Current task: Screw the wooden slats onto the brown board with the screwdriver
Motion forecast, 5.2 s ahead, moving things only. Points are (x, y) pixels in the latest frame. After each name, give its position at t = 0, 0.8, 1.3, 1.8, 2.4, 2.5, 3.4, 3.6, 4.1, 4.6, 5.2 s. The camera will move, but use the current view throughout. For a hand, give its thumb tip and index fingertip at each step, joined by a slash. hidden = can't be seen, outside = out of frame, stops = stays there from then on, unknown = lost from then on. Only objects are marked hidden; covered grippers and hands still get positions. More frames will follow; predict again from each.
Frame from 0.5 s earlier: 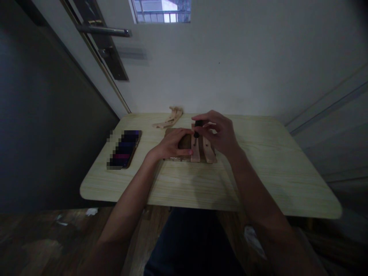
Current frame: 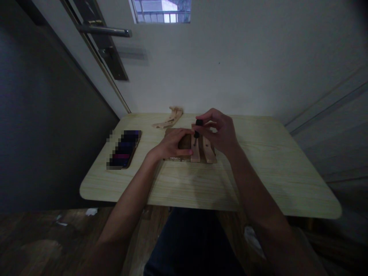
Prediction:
right hand: (193, 129)/(198, 122) (194, 129)/(193, 121) (198, 127)/(189, 120) (192, 129)/(199, 120) (194, 130)/(197, 122) (193, 130)/(201, 123) (193, 131)/(199, 119) (198, 128)/(192, 123) (195, 130)/(202, 124) (199, 128)/(194, 120) (197, 128)/(194, 123)

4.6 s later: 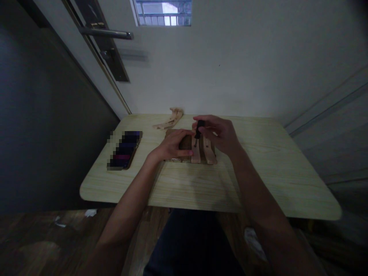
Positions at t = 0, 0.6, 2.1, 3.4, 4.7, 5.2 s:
right hand: (199, 129)/(195, 121) (197, 130)/(194, 125) (192, 132)/(202, 127) (196, 134)/(191, 124) (201, 130)/(193, 121) (193, 132)/(202, 128)

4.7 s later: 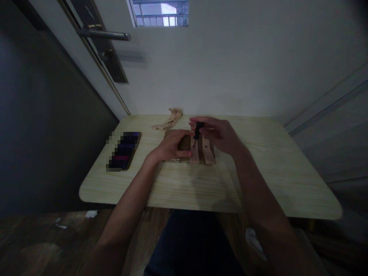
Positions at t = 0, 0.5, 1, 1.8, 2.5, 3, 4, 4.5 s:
right hand: (199, 130)/(190, 121) (191, 132)/(201, 128) (198, 130)/(189, 119) (193, 133)/(189, 122) (195, 129)/(195, 125) (190, 133)/(192, 123) (193, 133)/(196, 125) (195, 132)/(190, 128)

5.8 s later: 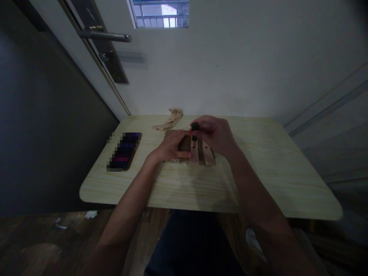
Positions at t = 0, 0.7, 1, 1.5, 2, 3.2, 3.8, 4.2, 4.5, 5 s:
right hand: (191, 133)/(192, 128) (191, 126)/(202, 123) (199, 128)/(195, 122) (194, 133)/(196, 128) (188, 131)/(198, 125) (189, 131)/(194, 126) (198, 130)/(189, 122) (198, 129)/(194, 126) (193, 129)/(196, 125) (195, 127)/(193, 121)

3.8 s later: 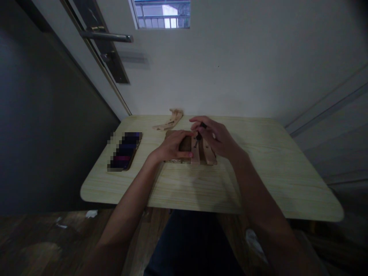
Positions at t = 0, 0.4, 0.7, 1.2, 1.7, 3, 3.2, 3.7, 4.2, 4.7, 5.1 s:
right hand: (199, 130)/(190, 123) (199, 129)/(195, 126) (194, 129)/(197, 125) (195, 127)/(194, 122) (199, 128)/(194, 126) (198, 132)/(196, 128) (193, 132)/(201, 129) (192, 131)/(192, 119) (194, 132)/(191, 126) (190, 128)/(201, 125) (198, 130)/(191, 121)

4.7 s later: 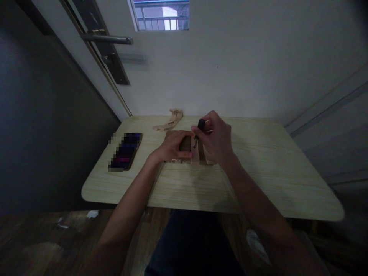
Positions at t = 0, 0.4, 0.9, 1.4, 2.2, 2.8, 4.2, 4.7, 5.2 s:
black-handled screwdriver: (200, 129) (200, 131) (199, 131) (200, 130) (197, 131) (196, 131) (178, 147) (180, 148) (198, 131)
right hand: (189, 128)/(200, 125) (197, 130)/(190, 121) (189, 130)/(201, 128) (189, 132)/(191, 121) (195, 131)/(191, 126) (187, 132)/(193, 121) (183, 141)/(180, 127) (175, 158)/(170, 148) (193, 136)/(195, 132)

